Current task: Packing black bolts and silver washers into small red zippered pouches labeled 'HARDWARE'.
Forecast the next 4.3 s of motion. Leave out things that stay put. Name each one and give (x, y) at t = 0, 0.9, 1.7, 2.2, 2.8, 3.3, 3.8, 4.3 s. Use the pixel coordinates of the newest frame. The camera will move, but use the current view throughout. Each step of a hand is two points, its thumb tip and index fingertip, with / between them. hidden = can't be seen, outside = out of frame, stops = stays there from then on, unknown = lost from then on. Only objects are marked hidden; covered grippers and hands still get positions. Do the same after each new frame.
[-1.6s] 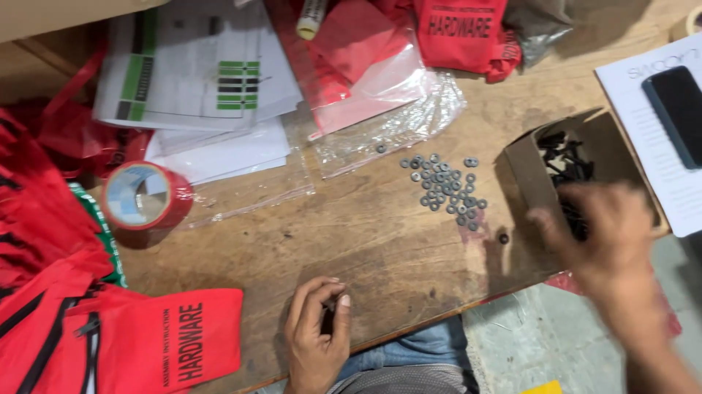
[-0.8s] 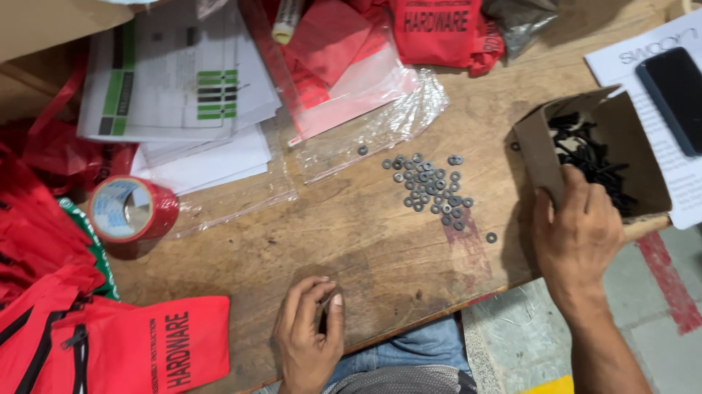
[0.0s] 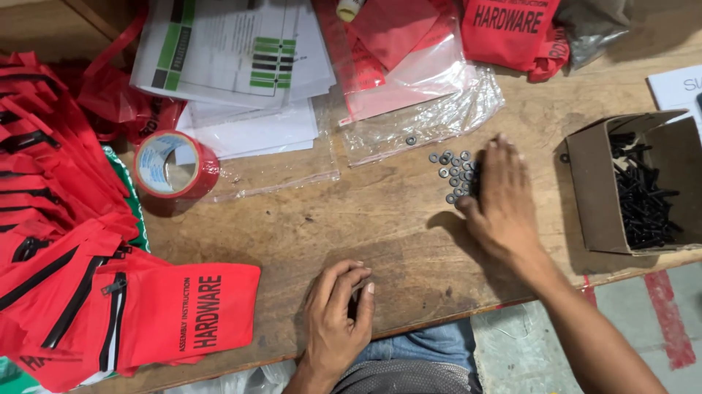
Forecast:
cardboard box of black bolts: (638, 184) (648, 177) (632, 181) (638, 173) (645, 164) (641, 178) (518, 219) (310, 239)
pile of silver washers: (461, 175) (407, 193) stops
red HARDWARE zip pouch: (181, 312) (181, 312) (181, 312) (181, 312) (178, 303) (175, 313) (44, 389) outside
left hand: (368, 285)/(364, 273) (366, 289)/(363, 279) (366, 288)/(362, 275) (229, 366)/(218, 360) (163, 341)/(132, 335) (103, 359)/(110, 347) outside outside
right hand: (460, 193)/(501, 143) (587, 215)/(615, 205) (480, 197)/(511, 156) (407, 228)/(427, 179) (673, 190)/outside (593, 201)/(623, 191) (503, 263)/(517, 258) (271, 294)/(274, 284)

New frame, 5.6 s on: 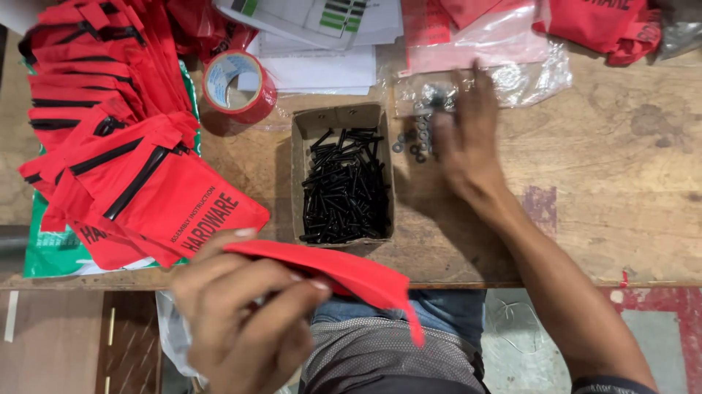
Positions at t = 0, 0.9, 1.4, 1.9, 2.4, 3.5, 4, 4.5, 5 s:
red HARDWARE zip pouch: (329, 274) (501, 197) (453, 198) stops
small bunch of black bolts: hidden hidden hidden hidden (351, 171) (301, 239) (304, 240) (321, 239) (354, 242)
left hand: (312, 281)/(320, 273) (522, 227)/(538, 223) (310, 219)/(326, 208) (297, 274)/(299, 268) (309, 261)/(306, 228) (260, 230)/(303, 192) (258, 234)/(303, 193) (273, 237)/(317, 195) (308, 234)/(353, 197)
right hand: (431, 127)/(459, 72) (455, 240)/(463, 218) (447, 265)/(436, 241) (368, 217)/(324, 182) (355, 178)/(346, 157) (374, 192)/(355, 182) (344, 220)/(321, 203) (351, 250)/(337, 217) (400, 242)/(398, 224)

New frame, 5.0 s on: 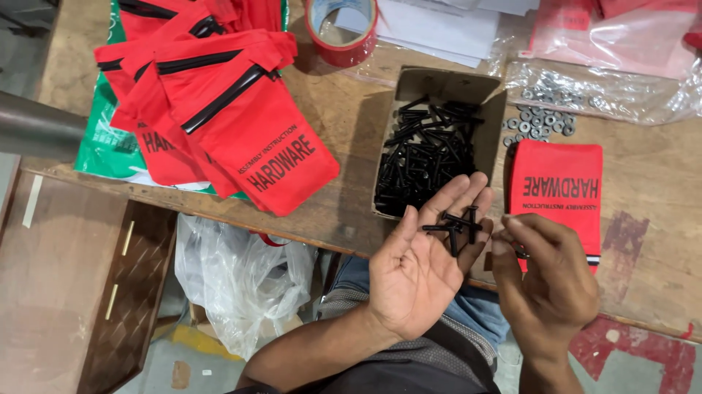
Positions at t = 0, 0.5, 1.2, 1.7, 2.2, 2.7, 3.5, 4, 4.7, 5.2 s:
red HARDWARE zip pouch: (555, 200) (555, 200) (555, 200) (555, 200) (590, 199) (600, 201) (603, 183) (633, 186) (646, 177) outside
small bunch of black bolts: (456, 227) (469, 232) (466, 232) (562, 251) (627, 279) (605, 292) hidden hidden hidden hidden
left hand: (409, 205)/(466, 179) (421, 208)/(481, 185) (417, 209)/(477, 187) (549, 236)/(593, 227) (593, 261)/(608, 228) (594, 245)/(592, 234) (628, 233)/(620, 223) (634, 220)/(622, 211) (653, 196)/(647, 200) (605, 263)/(611, 240)
right hand: (496, 239)/(508, 220) (521, 252)/(501, 225) (495, 263)/(466, 246) (601, 249)/(563, 214) (690, 287)/(654, 253) (681, 292)/(609, 262) (655, 250)/(618, 243) outside/(694, 225) (601, 261)/(666, 234) outside

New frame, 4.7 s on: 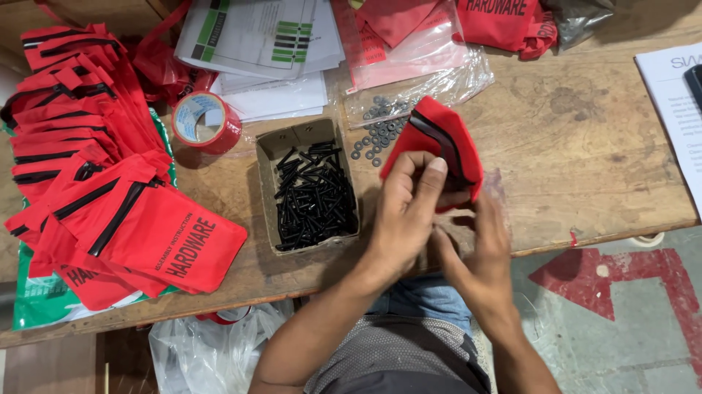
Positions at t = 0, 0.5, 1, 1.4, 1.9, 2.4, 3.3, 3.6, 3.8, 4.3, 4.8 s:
red HARDWARE zip pouch: (437, 151) (543, 26) (481, 15) hidden hidden hidden hidden hidden hidden hidden hidden
small bunch of black bolts: hidden hidden hidden hidden hidden (310, 182) (297, 215) (291, 211) (270, 230) (252, 252) (268, 242)
left hand: (438, 164)/(445, 167) (428, 228)/(430, 208) (367, 291)/(369, 280) (310, 309)/(310, 297) (308, 308)/(311, 295) (261, 256)/(241, 215) (262, 207)/(297, 179) (253, 212)/(290, 181) (230, 232)/(266, 198) (213, 259)/(250, 221) (238, 247)/(273, 214)
right hand: (448, 224)/(470, 185) (563, 39)/(564, 26) (488, 41)/(485, 31) (337, 237)/(286, 192) (328, 193)/(311, 189) (332, 167)/(307, 165) (323, 198)/(286, 168) (315, 149)/(289, 148) (305, 156)/(284, 151) (298, 158)/(279, 152) (290, 233)/(267, 224)

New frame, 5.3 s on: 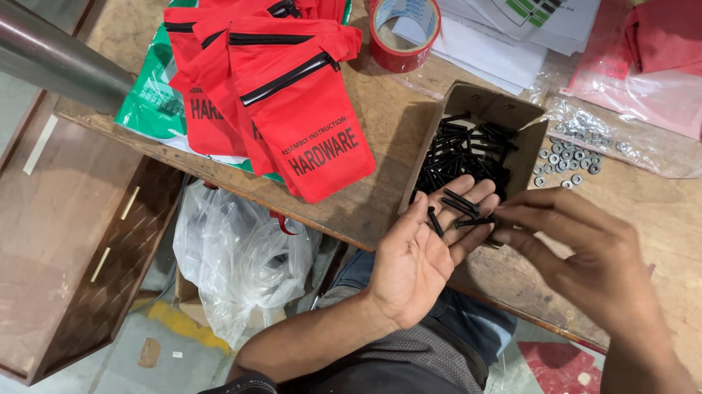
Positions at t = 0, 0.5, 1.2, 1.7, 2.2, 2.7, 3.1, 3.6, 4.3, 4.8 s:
red HARDWARE zip pouch: (307, 124) (307, 124) (307, 124) (307, 124) (307, 124) (307, 124) (307, 124) (313, 127) (700, 317) outside
small bunch of black bolts: (458, 212) (464, 217) (456, 220) (459, 222) (479, 223) (477, 218) (486, 211) (515, 220) outside outside
left hand: (416, 191)/(467, 180) (427, 196)/(478, 185) (425, 198)/(478, 190) (427, 200)/(479, 190) (458, 204)/(494, 203) (454, 201)/(494, 180) (448, 203)/(465, 158) (288, 101)/(281, 93) (656, 290)/(690, 295) (655, 326)/(696, 334)
right hand: (505, 235)/(501, 209) (507, 222)/(515, 206) (500, 237)/(485, 209) (482, 261)/(457, 235) (486, 247)/(508, 210) (468, 235)/(484, 200) (478, 231)/(480, 229) (513, 238)/(496, 238) outside outside

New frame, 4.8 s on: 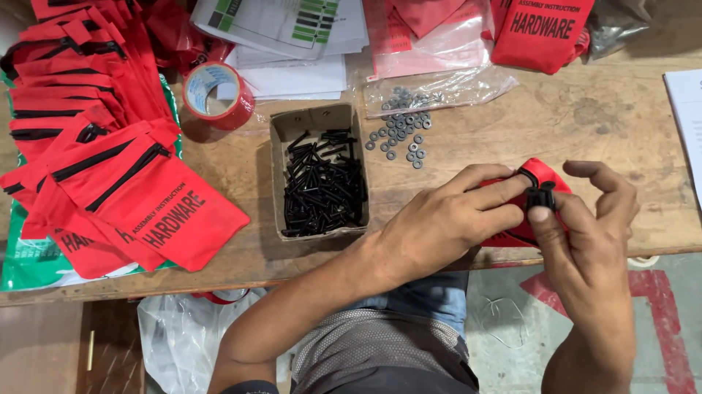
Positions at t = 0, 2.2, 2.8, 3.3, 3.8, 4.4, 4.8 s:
red HARDWARE zip pouch: (524, 206) hidden hidden hidden (443, 33) stops
small bunch of black bolts: hidden hidden hidden (302, 154) (367, 159) (402, 229) (403, 229)
left hand: (490, 224)/(513, 214) (361, 276)/(361, 260) (350, 278)/(349, 266) (356, 283)/(357, 273) (373, 274)/(377, 234) (382, 213)/(417, 216) (383, 214)/(415, 212)

